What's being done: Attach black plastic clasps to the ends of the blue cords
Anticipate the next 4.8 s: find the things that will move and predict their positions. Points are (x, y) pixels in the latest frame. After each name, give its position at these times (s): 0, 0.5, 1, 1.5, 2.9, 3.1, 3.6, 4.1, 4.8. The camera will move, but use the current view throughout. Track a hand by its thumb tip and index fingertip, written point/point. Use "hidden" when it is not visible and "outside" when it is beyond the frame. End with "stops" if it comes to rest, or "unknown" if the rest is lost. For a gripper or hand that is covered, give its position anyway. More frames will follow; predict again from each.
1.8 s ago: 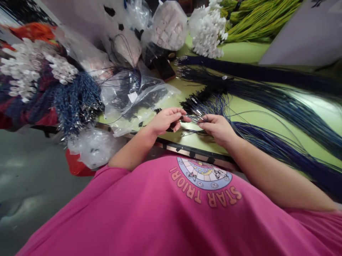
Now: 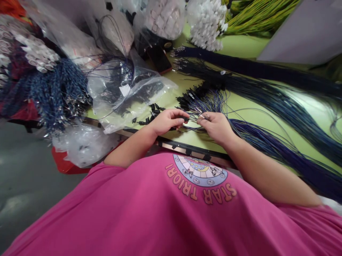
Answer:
blue cord: (198, 119) (193, 125) (196, 117) hidden hidden hidden hidden hidden hidden
blue cord: hidden hidden (185, 128) (184, 130) (199, 115) (198, 116) (195, 120) (194, 121) hidden
black plastic clasp: hidden hidden hidden hidden (188, 114) (188, 115) (189, 120) (188, 122) hidden
left hand: (186, 121)/(188, 118) (188, 125)/(190, 122) (175, 130)/(179, 129) (172, 136)/(176, 136) (188, 117)/(188, 113) (188, 118)/(189, 114) (190, 124)/(191, 121) (190, 124)/(191, 121) (173, 99)/(175, 99)
right hand: (198, 120)/(201, 127) (192, 126)/(194, 132) (193, 121)/(193, 127) (190, 128)/(189, 130) (197, 118)/(199, 121) (197, 119)/(198, 122) (195, 123)/(197, 127) (194, 123)/(197, 128) (191, 125)/(190, 128)

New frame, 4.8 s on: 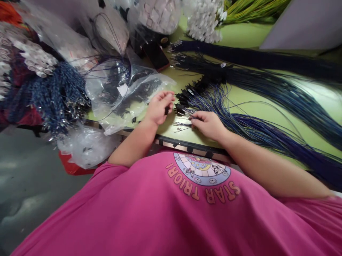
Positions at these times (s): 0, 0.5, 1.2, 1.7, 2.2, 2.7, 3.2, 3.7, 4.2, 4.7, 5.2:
black plastic clasp: (167, 110) (172, 105) (182, 113) (184, 112) (186, 114) (185, 113) (184, 118) hidden hidden hidden hidden
blue cord: hidden hidden hidden hidden hidden hidden hidden (182, 128) (194, 115) stops
left hand: (172, 96)/(173, 96) (171, 108)/(172, 98) (187, 118)/(184, 111) (186, 117)/(188, 108) (185, 117)/(188, 112) (185, 116)/(186, 112) (184, 122)/(186, 118) (174, 135)/(177, 134) (181, 119)/(183, 115) (185, 116)/(185, 113) (187, 116)/(188, 114)
right hand: (191, 122)/(190, 125) (194, 118)/(197, 118) (198, 115)/(200, 116) (197, 115)/(197, 117) (196, 117)/(197, 120) (197, 116)/(200, 121) (191, 120)/(193, 125) (190, 125)/(189, 127) (195, 120)/(193, 120) (198, 116)/(198, 119) (198, 116)/(201, 124)

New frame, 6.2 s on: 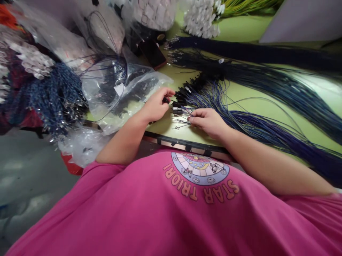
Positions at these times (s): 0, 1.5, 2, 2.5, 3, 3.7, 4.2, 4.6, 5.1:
blue cord: (188, 119) (194, 111) (194, 111) (192, 113) (190, 115) hidden hidden hidden hidden
black plastic clasp: (165, 100) (180, 110) (182, 111) (182, 113) (184, 115) hidden hidden hidden hidden
blue cord: hidden hidden hidden hidden hidden (182, 126) (195, 112) (192, 114) (190, 118)
left hand: (169, 106)/(175, 97) (179, 106)/(181, 109) (181, 113)/(182, 109) (182, 116)/(183, 111) (183, 119)/(185, 115) (171, 132)/(174, 130) (179, 118)/(180, 113) (181, 118)/(180, 114) (182, 122)/(184, 118)
right hand: (188, 120)/(191, 124) (193, 114)/(194, 115) (193, 114)/(194, 114) (192, 116)/(193, 118) (189, 118)/(191, 122) (190, 122)/(188, 124) (194, 118)/(193, 120) (193, 117)/(196, 123) (193, 119)/(197, 126)

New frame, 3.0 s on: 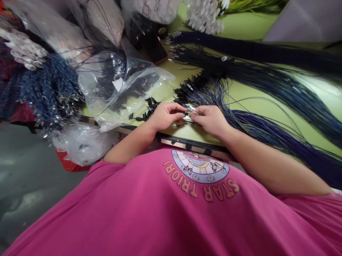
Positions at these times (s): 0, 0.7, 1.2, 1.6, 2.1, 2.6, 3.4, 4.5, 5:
blue cord: hidden (182, 124) (196, 110) (194, 112) (192, 116) (193, 116) hidden hidden hidden
black plastic clasp: hidden hidden (181, 114) (181, 113) (182, 116) (186, 118) hidden hidden hidden
blue cord: hidden hidden hidden hidden hidden hidden (189, 120) (195, 112) (195, 113)
black plastic clasp: hidden hidden hidden hidden hidden hidden (170, 92) (180, 114) (181, 114)
left hand: (184, 117)/(186, 113) (171, 130)/(175, 128) (180, 116)/(181, 111) (182, 116)/(181, 111) (183, 120)/(185, 116) (187, 121)/(188, 118) (174, 98)/(176, 92) (178, 115)/(179, 109) (181, 117)/(180, 112)
right hand: (190, 116)/(192, 120) (191, 120)/(188, 123) (196, 116)/(195, 118) (194, 115)/(197, 121) (194, 118)/(198, 124) (193, 118)/(196, 123) (189, 123)/(188, 120) (194, 118)/(195, 117) (195, 116)/(196, 117)

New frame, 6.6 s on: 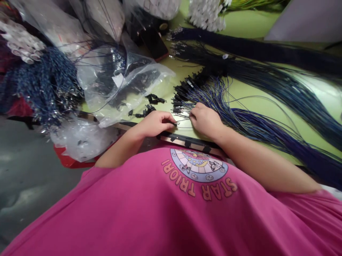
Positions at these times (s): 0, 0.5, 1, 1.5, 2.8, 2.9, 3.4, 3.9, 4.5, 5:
blue cord: (182, 120) (189, 118) (193, 113) (195, 110) (196, 105) (190, 109) hidden hidden hidden hidden
black plastic clasp: hidden (178, 115) (183, 113) (183, 113) (181, 108) (179, 103) hidden hidden hidden hidden
left hand: (173, 127)/(175, 125) (179, 119)/(179, 115) (182, 115)/(180, 111) (182, 116)/(180, 112) (180, 111)/(182, 108) (177, 103)/(180, 102) (175, 95)/(178, 90) (162, 112)/(164, 110) (161, 103)/(166, 102) (165, 93)/(166, 91)
right hand: (192, 115)/(191, 119) (192, 121)/(189, 121) (196, 115)/(195, 119) (195, 113)/(196, 117) (198, 110)/(194, 110) (195, 115)/(189, 112) (188, 123)/(190, 128) (189, 123)/(190, 128) (190, 121)/(191, 124) (189, 121)/(189, 122)

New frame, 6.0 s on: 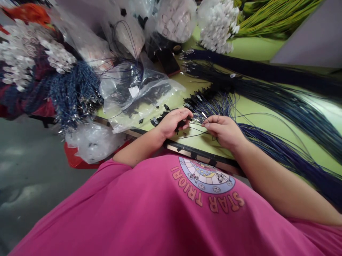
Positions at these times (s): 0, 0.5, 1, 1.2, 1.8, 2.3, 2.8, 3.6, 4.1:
black plastic clasp: (189, 119) (191, 119) (191, 119) (195, 123) (190, 115) (193, 119) stops
left hand: (192, 112)/(191, 117) (193, 119)/(191, 117) (194, 122)/(190, 118) (196, 125)/(192, 122) (190, 115)/(186, 113) (195, 121)/(190, 118) stops

